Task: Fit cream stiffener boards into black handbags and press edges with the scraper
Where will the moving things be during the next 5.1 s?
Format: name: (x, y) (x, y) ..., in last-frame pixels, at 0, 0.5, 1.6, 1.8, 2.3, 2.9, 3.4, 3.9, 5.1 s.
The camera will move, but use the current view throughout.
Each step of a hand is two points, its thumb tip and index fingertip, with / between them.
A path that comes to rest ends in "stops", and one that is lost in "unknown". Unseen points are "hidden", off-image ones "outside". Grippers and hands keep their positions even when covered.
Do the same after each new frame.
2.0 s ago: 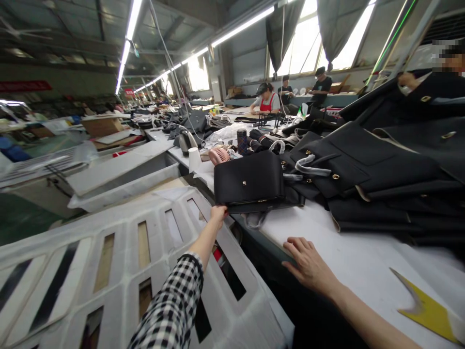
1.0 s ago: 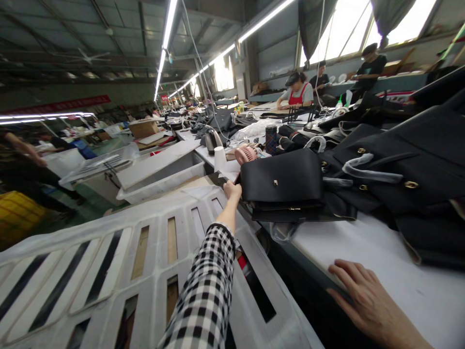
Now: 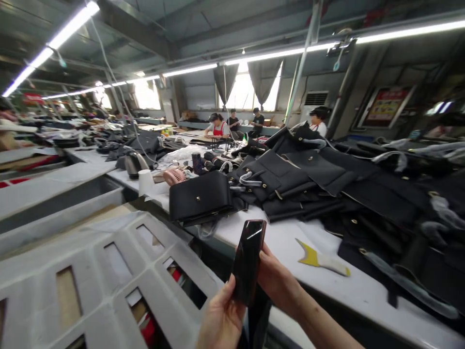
black smartphone: (248, 262) outside outside outside outside outside outside outside outside
left hand: (235, 280)/(240, 271) (286, 330)/outside (300, 337)/outside (299, 335)/outside (296, 333)/outside (299, 344)/outside (298, 345)/outside (302, 347)/outside outside
right hand: (259, 252)/(248, 240) (336, 333)/(298, 312) outside outside outside outside outside outside outside

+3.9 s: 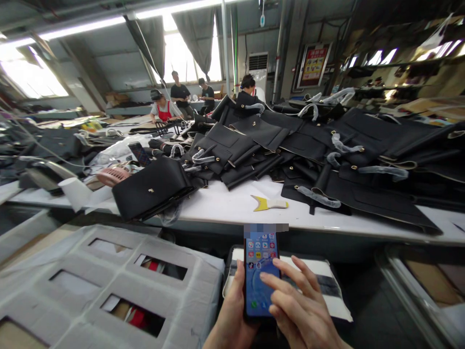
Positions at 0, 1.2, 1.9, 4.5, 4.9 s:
right hand: (275, 306)/(271, 306) (279, 296)/(273, 298) (291, 297)/(285, 299) unknown

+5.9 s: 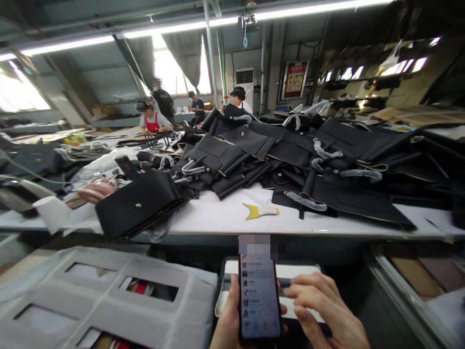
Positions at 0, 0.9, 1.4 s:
right hand: (299, 311)/(297, 313) (297, 319)/(288, 317) (296, 320)/(288, 322)

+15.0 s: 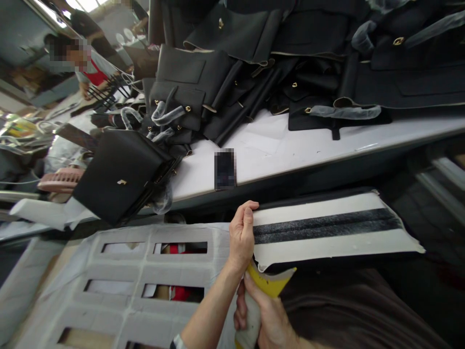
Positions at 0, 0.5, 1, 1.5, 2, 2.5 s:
yellow scraper with pale handle: (260, 296) (264, 286) (268, 284) (272, 284) (282, 277) (294, 295)
black handbag with cream stiffener board: (327, 229) (324, 219) (326, 218) (323, 218) (333, 219) (329, 241)
left hand: (248, 208)/(259, 207) (247, 207)/(258, 206) (249, 208)/(259, 206) (250, 208)/(260, 206) (268, 208)/(265, 198) (227, 212)/(232, 200)
right hand: (246, 273)/(240, 293) (248, 269)/(244, 294) (253, 270)/(250, 299) (255, 270)/(255, 301) (261, 269)/(261, 300) (284, 283)/(275, 291)

